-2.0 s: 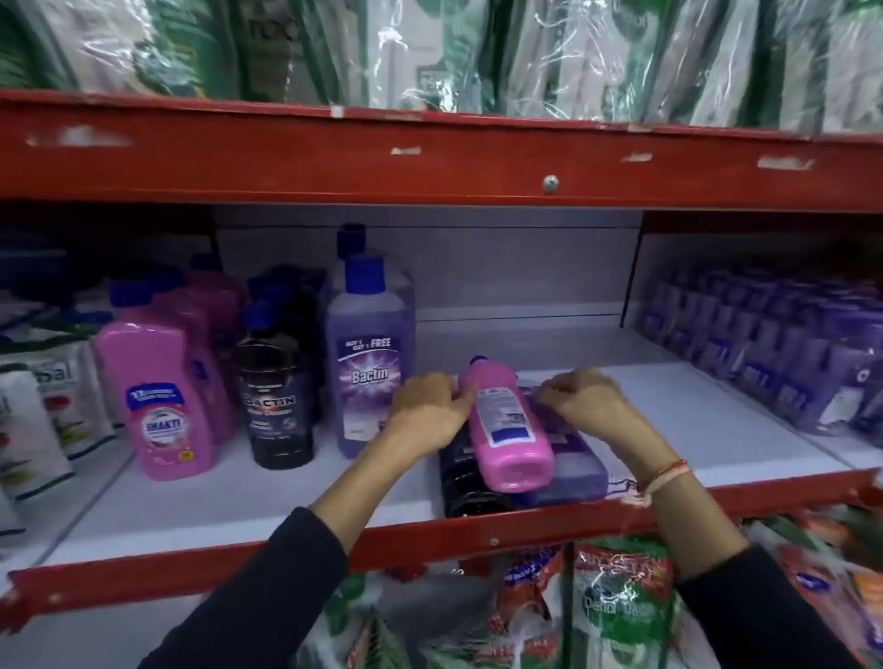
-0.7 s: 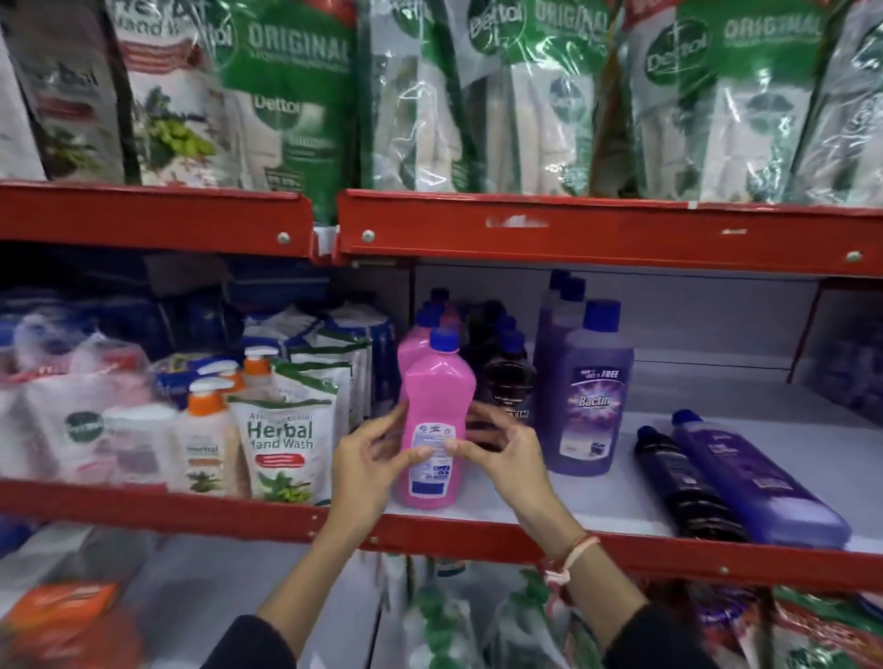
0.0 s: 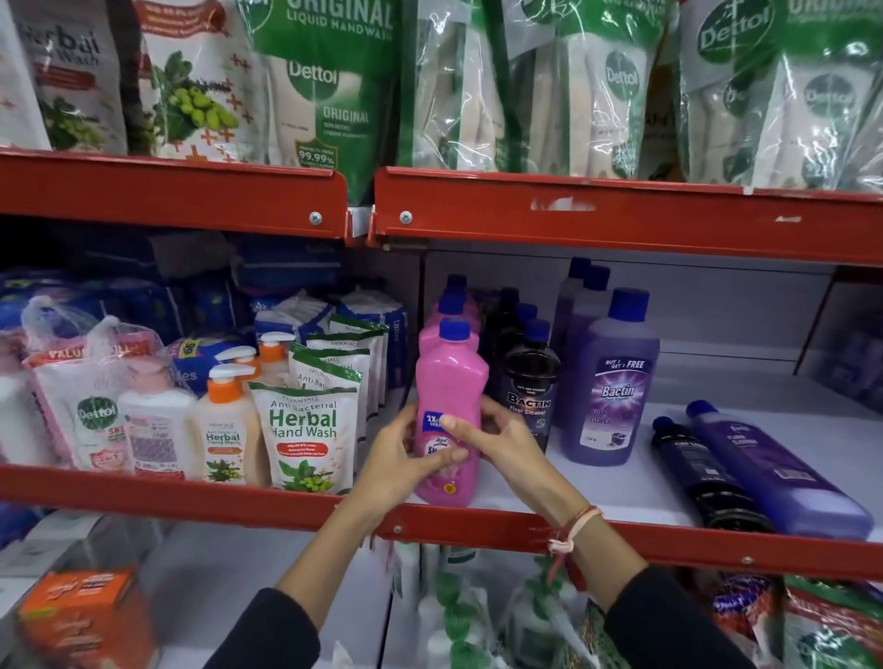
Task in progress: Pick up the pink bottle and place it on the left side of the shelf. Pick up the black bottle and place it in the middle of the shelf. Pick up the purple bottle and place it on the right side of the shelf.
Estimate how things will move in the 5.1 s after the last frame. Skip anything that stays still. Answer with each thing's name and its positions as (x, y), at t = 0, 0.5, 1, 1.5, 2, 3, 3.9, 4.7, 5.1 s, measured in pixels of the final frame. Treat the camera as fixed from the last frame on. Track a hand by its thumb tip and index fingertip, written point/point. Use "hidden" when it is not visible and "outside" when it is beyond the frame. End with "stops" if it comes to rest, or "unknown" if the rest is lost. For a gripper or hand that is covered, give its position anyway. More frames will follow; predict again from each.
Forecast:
black bottle with blue cap: (705, 477) (705, 477) (683, 463) (709, 476) (668, 427) (555, 428) (535, 414) stops
purple bottle with blue cap: (775, 470) (775, 470) (775, 470) (775, 470) (775, 470) (775, 470) (775, 470) (769, 472) (740, 428)
left hand: (467, 457)/(445, 407) (451, 450)/(423, 384) (577, 438)/(575, 418) (749, 484)/(696, 484) (667, 488)/(634, 421) (554, 477)/(525, 408) (534, 463)/(494, 403) (782, 452)/(747, 462) (786, 467)/(737, 403)
right hand: (439, 424)/(444, 404) (452, 412)/(463, 369) (681, 450)/(669, 433) (719, 459)/(721, 476) (675, 441)/(690, 391) (553, 440)/(545, 412) (550, 441)/(557, 391) (781, 439)/(789, 474) (768, 429)/(771, 412)

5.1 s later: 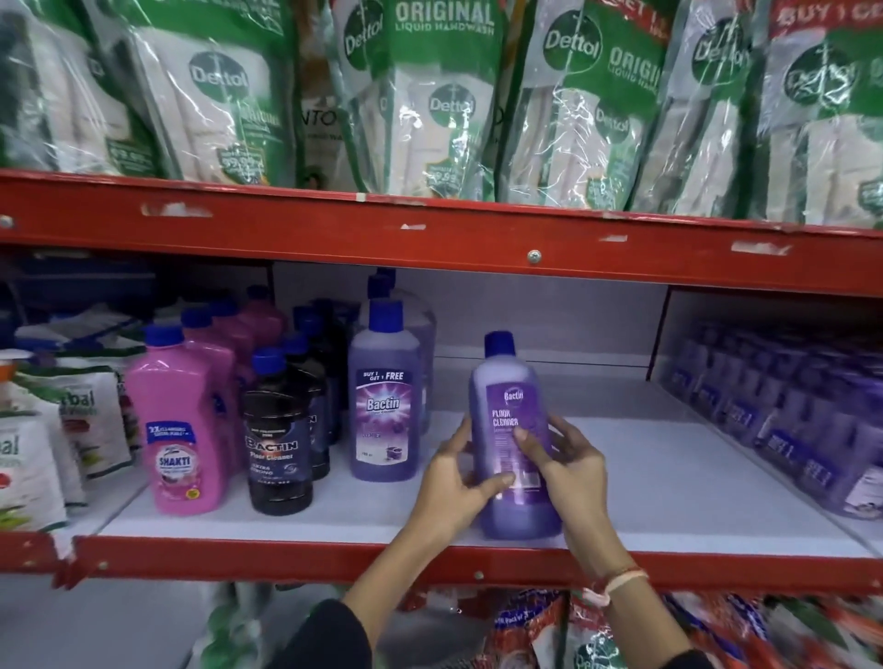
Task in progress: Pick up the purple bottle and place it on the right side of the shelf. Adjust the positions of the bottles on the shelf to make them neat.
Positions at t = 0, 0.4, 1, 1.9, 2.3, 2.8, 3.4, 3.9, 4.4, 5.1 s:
pink bottle with blue cap: (177, 422) (177, 422) (177, 422) (177, 422) (170, 419) (159, 439) (138, 442) stops
black bottle with blue cap: (277, 435) (277, 435) (277, 435) (277, 435) (277, 435) (277, 435) (277, 435) (280, 437) (268, 458) (266, 459)
purple bottle with blue cap: (512, 437) (409, 424) (396, 432) (379, 417) stops
left hand: (516, 477)/(488, 413) (400, 486)/(369, 409) (391, 486)/(363, 412) (337, 470)/(314, 422) (117, 436)/(98, 387) (109, 459)/(116, 408) (189, 483)/(186, 428) (243, 451)/(222, 401) (231, 487)/(201, 429) (367, 444)/(338, 402)
right hand: (513, 439)/(535, 421) (413, 457)/(445, 410) (371, 456)/(391, 427) (370, 451)/(416, 398) (149, 440)/(192, 389) (146, 458)/(190, 402) (268, 441)/(297, 410) (285, 443)/(307, 403) (266, 477)/(293, 428) (400, 441)/(427, 398)

